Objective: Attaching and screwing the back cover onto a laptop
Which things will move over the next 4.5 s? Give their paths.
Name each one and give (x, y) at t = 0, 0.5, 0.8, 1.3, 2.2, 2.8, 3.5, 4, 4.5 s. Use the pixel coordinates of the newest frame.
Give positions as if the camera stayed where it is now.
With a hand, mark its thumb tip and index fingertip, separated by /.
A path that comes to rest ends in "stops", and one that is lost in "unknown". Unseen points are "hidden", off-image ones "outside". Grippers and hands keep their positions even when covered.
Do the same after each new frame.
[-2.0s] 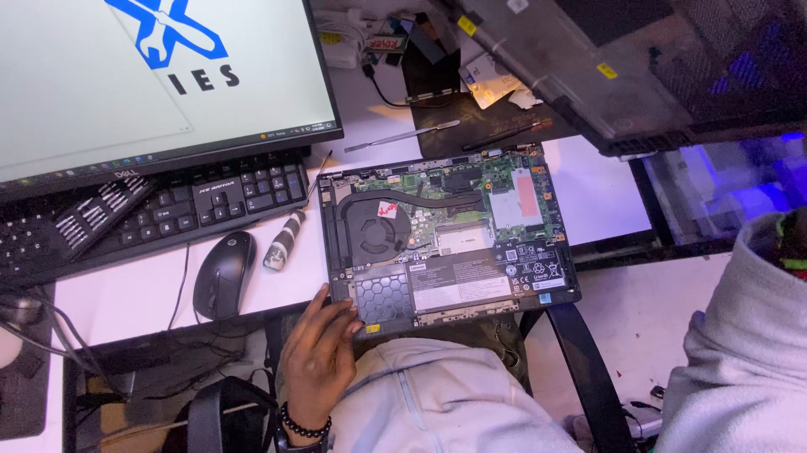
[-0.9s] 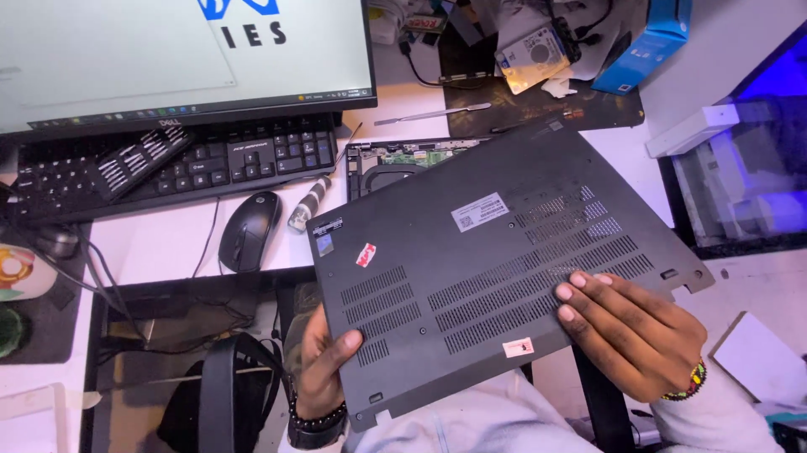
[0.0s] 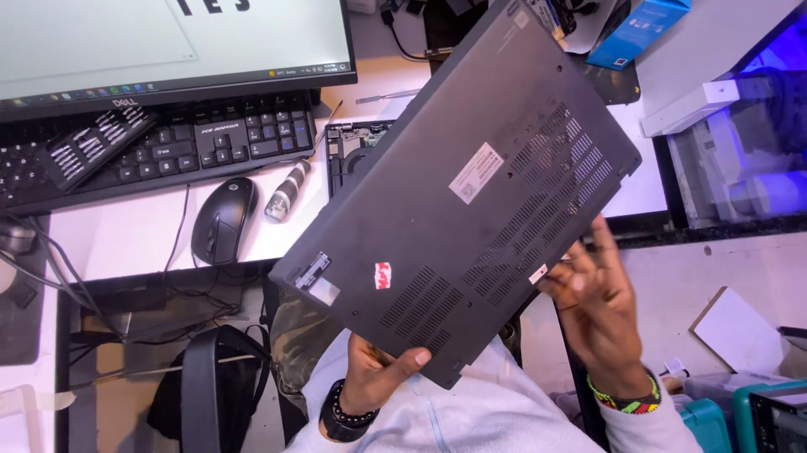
black vented laptop back cover: (467, 208) (501, 207) (571, 179) (507, 295) (439, 244) (452, 208) (450, 192) (446, 182) (443, 173)
left hand: (423, 350)/(409, 305) (440, 371)/(434, 318) (403, 341)/(417, 330) (277, 308)/(338, 266) (329, 225)/(323, 199) (348, 195)/(322, 164) (349, 179)/(335, 159) (348, 169)/(339, 152) (346, 164)/(339, 150)
right hand: (576, 279)/(590, 213) (554, 292)/(558, 232) (640, 267)/(669, 209) (608, 253)/(578, 226) (576, 254)/(602, 189) (565, 227)/(598, 172) (559, 203)/(586, 156) (555, 194)/(586, 143) (551, 183)/(580, 134)

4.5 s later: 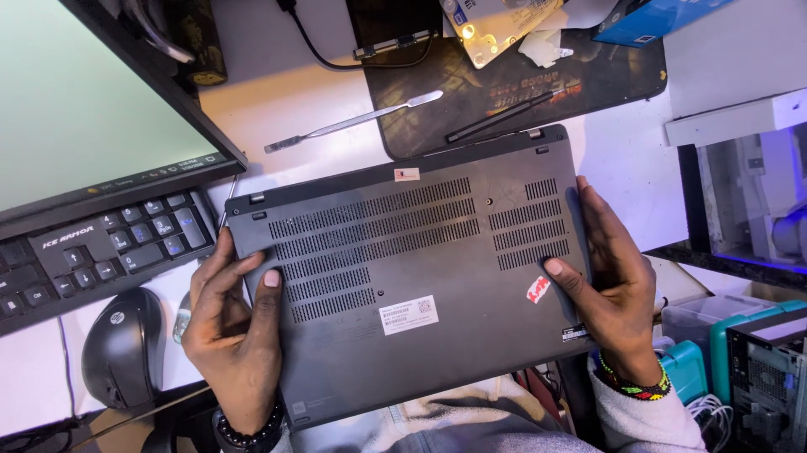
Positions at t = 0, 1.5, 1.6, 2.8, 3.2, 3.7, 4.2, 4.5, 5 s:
black vented laptop back cover: (407, 274) (414, 282) (414, 280) (417, 291) (413, 282) (408, 275) (410, 281) (415, 288) (419, 296)
left hand: (270, 276)/(256, 258) (275, 289)/(268, 261) (274, 289)/(272, 262) (429, 304)/(414, 231) (460, 283)/(438, 178) (458, 273)/(436, 170) (460, 273)/(438, 169) (422, 263)/(401, 183) (301, 336)/(263, 230)
right hand: (553, 265)/(592, 191) (547, 266)/(583, 197) (546, 267)/(583, 198) (545, 236)/(574, 173) (527, 222)/(545, 170) (523, 216)/(538, 170) (512, 231)/(540, 160) (510, 237)/(536, 164) (494, 274)/(393, 223)

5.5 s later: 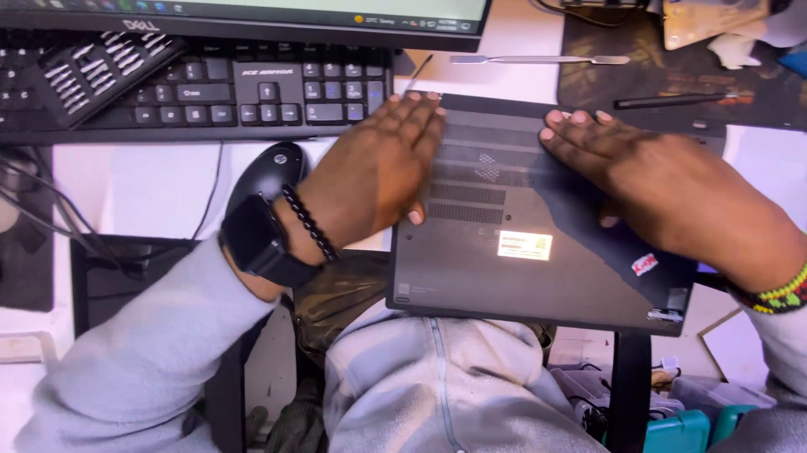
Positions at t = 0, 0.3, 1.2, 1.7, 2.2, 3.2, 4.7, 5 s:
black vented laptop back cover: (555, 211) (553, 211) (541, 232) (535, 229) (544, 223) (562, 216) (566, 206) (572, 207)
left hand: (428, 210)/(442, 114) (437, 209)/(460, 107) (379, 309)/(402, 290) (385, 311)/(401, 303) (406, 318)/(389, 270) (427, 299)/(433, 259) (421, 277)/(405, 238) (423, 279)/(404, 235)
right hand: (617, 217)/(547, 134) (622, 205)/(546, 131) (450, 347)/(444, 308) (444, 327)/(428, 304) (643, 296)/(683, 275) (697, 305)/(735, 269) (691, 286)/(744, 254) (689, 288)/(734, 250)

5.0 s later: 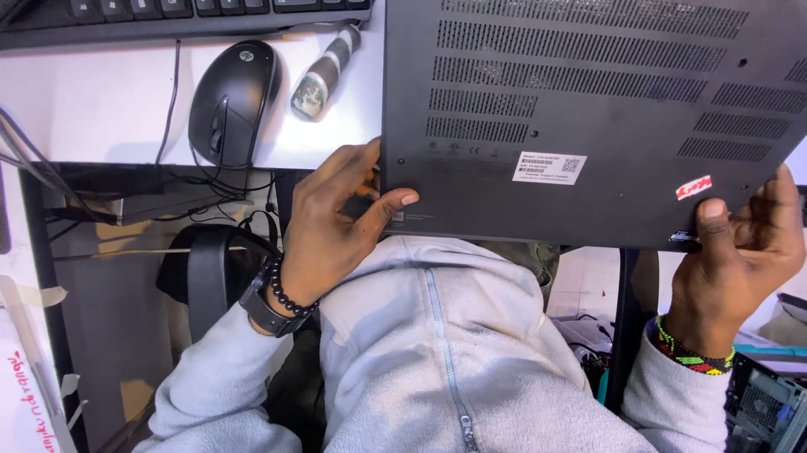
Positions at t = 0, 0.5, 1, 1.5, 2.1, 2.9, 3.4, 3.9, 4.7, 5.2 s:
black vented laptop back cover: (583, 103) (583, 103) (590, 106) (575, 110) (571, 114) (566, 113) (561, 115) (562, 115) (568, 114) (644, 109)
left hand: (413, 195)/(389, 145) (413, 197)/(389, 141) (412, 227)/(379, 148) (405, 233)/(381, 152) (402, 229)/(380, 149) (403, 230)/(382, 149) (403, 228)/(381, 148) (403, 226)/(381, 147) (401, 221)/(381, 149) (410, 216)/(384, 144)
right hand: (709, 196)/(762, 151) (711, 198)/(762, 148) (716, 205)/(772, 151) (720, 211)/(783, 153) (724, 209)/(775, 150) (718, 203)/(757, 149) (708, 203)/(757, 152) (708, 203)/(752, 149) (696, 203)/(759, 151) (759, 235)/outside

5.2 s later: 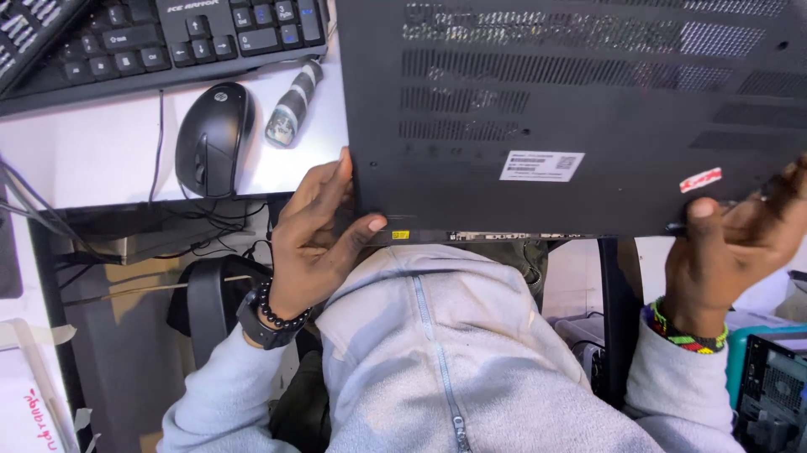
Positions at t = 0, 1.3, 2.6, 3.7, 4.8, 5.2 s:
black vented laptop back cover: (567, 101) (546, 146) (541, 108) (538, 104) (497, 118) (501, 117)
left hand: (377, 220)/(343, 157) (380, 287)/(341, 179) (359, 236)/(341, 187) (359, 240)/(345, 183) (332, 242)/(352, 183) (345, 242)/(373, 202)
right hand: (702, 204)/(797, 149) (731, 245)/(747, 159) (638, 216)/(731, 139) (630, 220)/(713, 137) (645, 239)/(730, 152) (647, 235)/(694, 163)

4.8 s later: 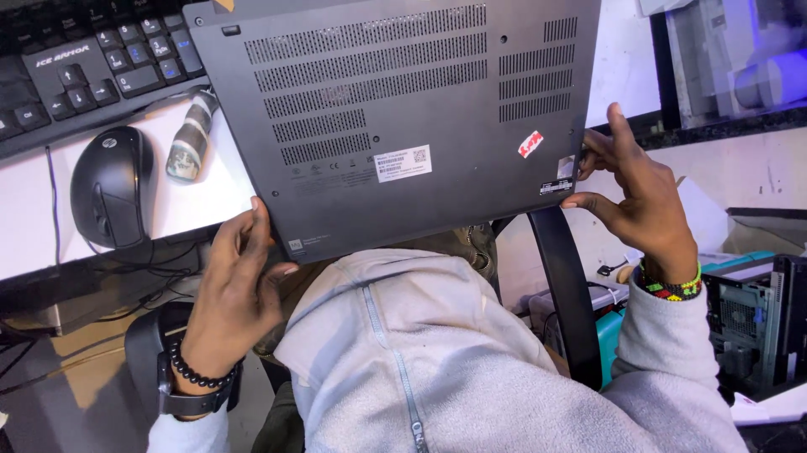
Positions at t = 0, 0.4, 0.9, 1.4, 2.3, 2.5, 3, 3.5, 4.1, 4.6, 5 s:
black vented laptop back cover: (403, 116) (406, 115) (403, 116) (402, 118) (412, 122) (417, 116) (398, 105) (392, 102) (383, 94) stops
left hand: (263, 268)/(262, 206) (274, 267)/(288, 221) (261, 281)/(306, 238) (260, 275)/(305, 241) (261, 279)/(281, 249) (256, 268)/(253, 262) (290, 269)/(269, 236) (332, 265)/(289, 189) (327, 259)/(288, 174) (329, 257)/(292, 177) (268, 217)/(289, 178)
right hand: (565, 206)/(612, 111) (565, 202)/(586, 127) (563, 202)/(576, 140) (561, 202)/(586, 142) (569, 168)/(588, 133) (518, 179)/(532, 151) (355, 255)/(324, 214) (306, 166)/(261, 111) (254, 99)/(213, 44) stops

